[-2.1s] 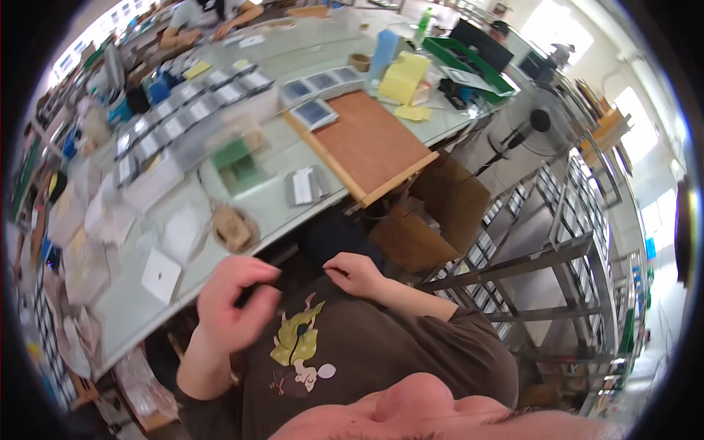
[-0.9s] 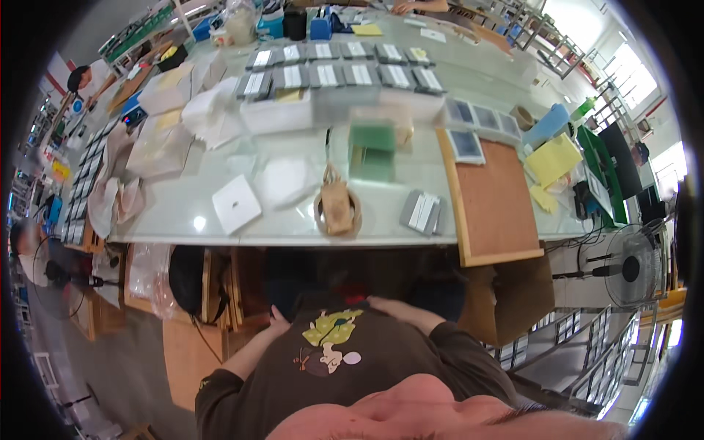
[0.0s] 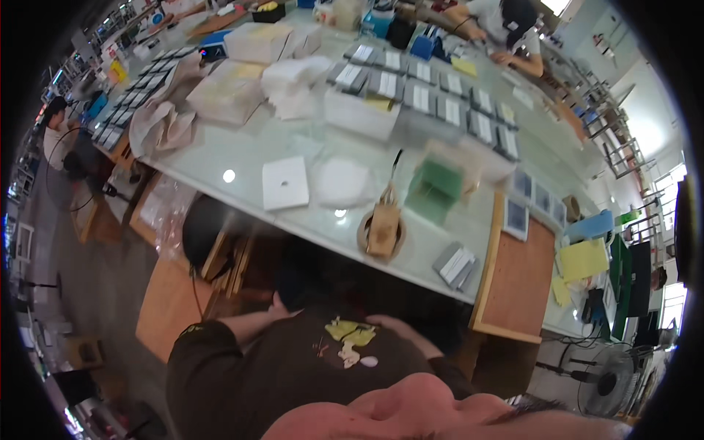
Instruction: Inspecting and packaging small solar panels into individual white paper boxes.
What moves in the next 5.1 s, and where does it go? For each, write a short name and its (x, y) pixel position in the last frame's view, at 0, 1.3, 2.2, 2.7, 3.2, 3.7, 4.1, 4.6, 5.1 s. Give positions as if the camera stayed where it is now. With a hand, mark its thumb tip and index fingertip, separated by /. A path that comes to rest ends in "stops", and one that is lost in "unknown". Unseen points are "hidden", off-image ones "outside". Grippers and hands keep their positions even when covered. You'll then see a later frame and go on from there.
translucent film sheet: hidden hidden hidden hidden (339, 181) (340, 186) (314, 166) (378, 226) (374, 234)
clear glass plate: hidden hidden hidden hidden (439, 159) (386, 239) (379, 230) hidden hidden
left hand: (301, 315)/(265, 294) (297, 295)/(273, 277) (302, 301)/(298, 289) (333, 288)/(331, 282) (323, 191)/(324, 187) (319, 189)/(318, 188) (316, 167)/(327, 163) (366, 220)/(358, 229) (364, 233)/(346, 235)
right hand: (362, 312)/(360, 305) (369, 302)/(370, 302) (376, 320)/(375, 313) (439, 209)/(454, 193) (457, 167)/(456, 162) (400, 244)/(406, 231) (395, 237)/(406, 219) (391, 228)/(403, 209) (388, 239)/(404, 219)

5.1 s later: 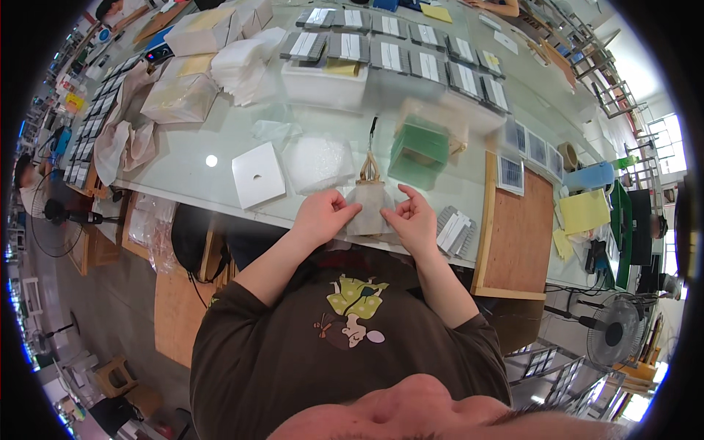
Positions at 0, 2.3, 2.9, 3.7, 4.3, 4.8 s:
small solar cell panel: (453, 230) (451, 222) (402, 215) (371, 209) stops
left hand: (358, 210)/(340, 213) (343, 237)/(345, 227) (343, 237)/(345, 231) stops
right hand: (384, 212)/(398, 188) (453, 222)/(471, 216) (420, 204)/(422, 194) (380, 195)/(381, 190) (397, 190)/(399, 182) (400, 197)/(395, 189)

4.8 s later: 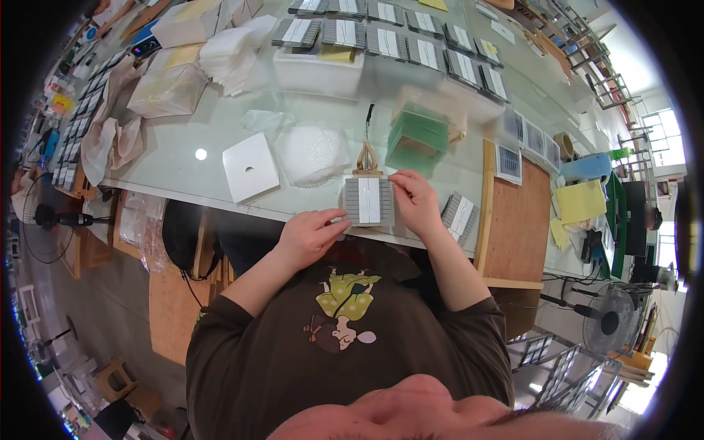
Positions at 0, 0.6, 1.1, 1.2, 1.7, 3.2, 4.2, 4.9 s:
white square sheet with hole: (250, 167) (250, 167) (248, 166) (248, 171) (361, 184) (370, 204) hidden hidden
left hand: (338, 232)/(347, 225) (327, 229)/(329, 220) (240, 188)/(238, 178) (236, 179)/(238, 176) (345, 217)/(353, 208) (345, 203)/(353, 195) (338, 220)/(342, 227) (339, 220)/(340, 228)
right hand: (397, 187)/(392, 179) (406, 188)/(403, 177) (413, 192)/(412, 184) (414, 193)/(412, 184) (383, 203)/(379, 193) (399, 224)/(391, 209) (389, 215)/(399, 192) (388, 217)/(397, 195)

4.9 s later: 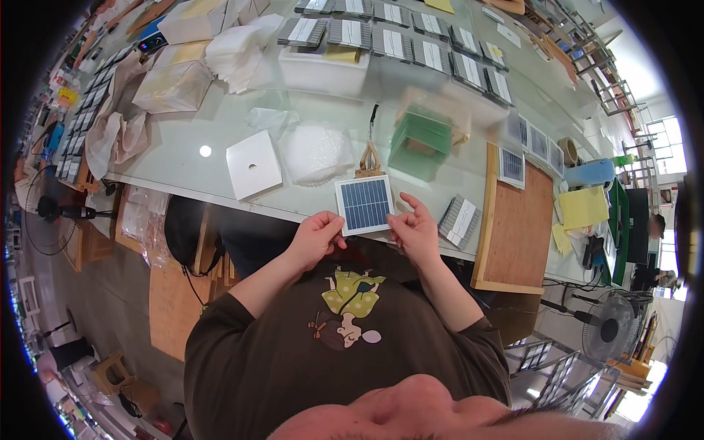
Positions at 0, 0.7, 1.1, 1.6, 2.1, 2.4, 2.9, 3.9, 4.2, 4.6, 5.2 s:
small solar cell panel: (365, 205) (366, 204) (365, 205) (365, 205) (367, 204) (372, 205) (507, 186) (512, 167) stops
translucent film sheet: hidden hidden hidden hidden hidden hidden (318, 148) (266, 138) (280, 155) (339, 212) (413, 187)
clear glass plate: hidden hidden hidden hidden hidden hidden hidden (434, 126) (389, 191) hidden hidden
left hand: (341, 219)/(342, 227) (341, 228)/(344, 235) (341, 228)/(344, 235) (342, 220)/(343, 231) (346, 217)/(342, 233) (348, 220)/(345, 233) (307, 162)/(302, 157) (256, 135)/(268, 124) (266, 149)/(282, 137) (329, 203)/(341, 194) (302, 180)/(315, 175)
right hand: (390, 218)/(400, 196) (391, 217)/(400, 197) (390, 219)/(399, 198) (396, 212)/(400, 196) (392, 215)/(400, 202) (394, 216)/(402, 210) (525, 199)/(519, 199) (458, 131)/(459, 123) (416, 189)/(414, 176) (377, 217)/(389, 192) (435, 197)/(428, 195)

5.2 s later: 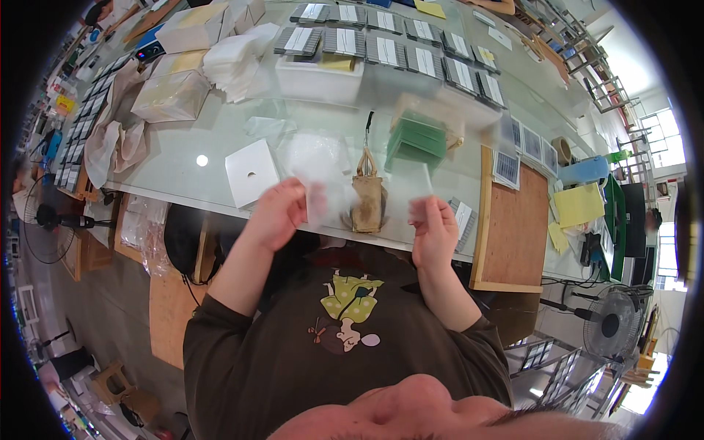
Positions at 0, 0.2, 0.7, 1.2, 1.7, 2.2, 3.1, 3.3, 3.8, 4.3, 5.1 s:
small solar cell panel: (462, 221) (462, 221) (462, 221) (462, 221) (462, 221) (453, 219) (437, 204) (374, 210) (366, 209) stops
translucent film sheet: (409, 191) (413, 189) (367, 200) (366, 203) (365, 202) (364, 205) (364, 205) (364, 205) hidden hidden hidden
left hand: (301, 187)/(313, 182) (277, 156)/(270, 139) (353, 198)/(340, 204) (356, 203)/(337, 207) (355, 202)/(334, 205) (344, 219)/(328, 207) (339, 238)/(343, 231) stops
right hand: (431, 201)/(425, 199) (424, 200)/(427, 194) (385, 205)/(399, 185) (382, 215)/(396, 194) (382, 215)/(395, 193) (443, 212)/(459, 195) (450, 195)/(450, 186) (385, 196)/(384, 188) (372, 194)/(372, 187) (395, 183)/(394, 174) (396, 196)/(389, 187)

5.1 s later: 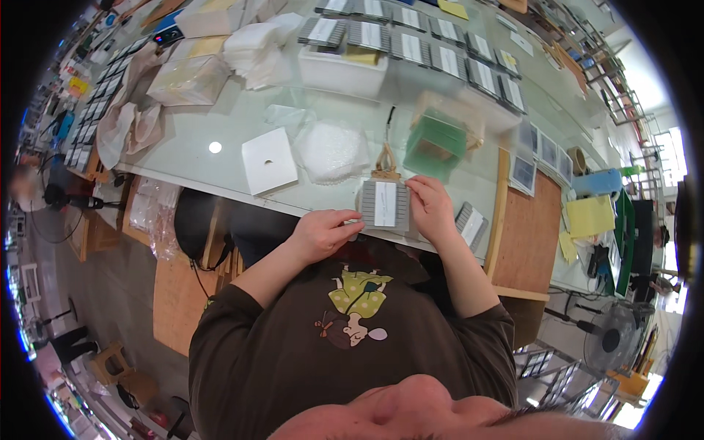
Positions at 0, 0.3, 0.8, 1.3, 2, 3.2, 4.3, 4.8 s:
white square sheet with hole: (268, 161) (268, 161) (233, 142) (389, 188) (385, 204) hidden hidden hidden
left hand: (353, 231)/(361, 226) (313, 200)/(303, 187) (217, 149)/(222, 144) (362, 192)/(355, 182) (366, 210)/(353, 214) (353, 188)/(345, 185) (355, 211)/(355, 218) (352, 200)/(352, 205)
right hand: (414, 193)/(408, 184) (429, 191)/(425, 182) (427, 194)/(425, 186) (407, 207)/(407, 198) (402, 220)/(409, 203) (408, 216)/(421, 197) (403, 216)/(412, 196) (404, 215)/(413, 194)

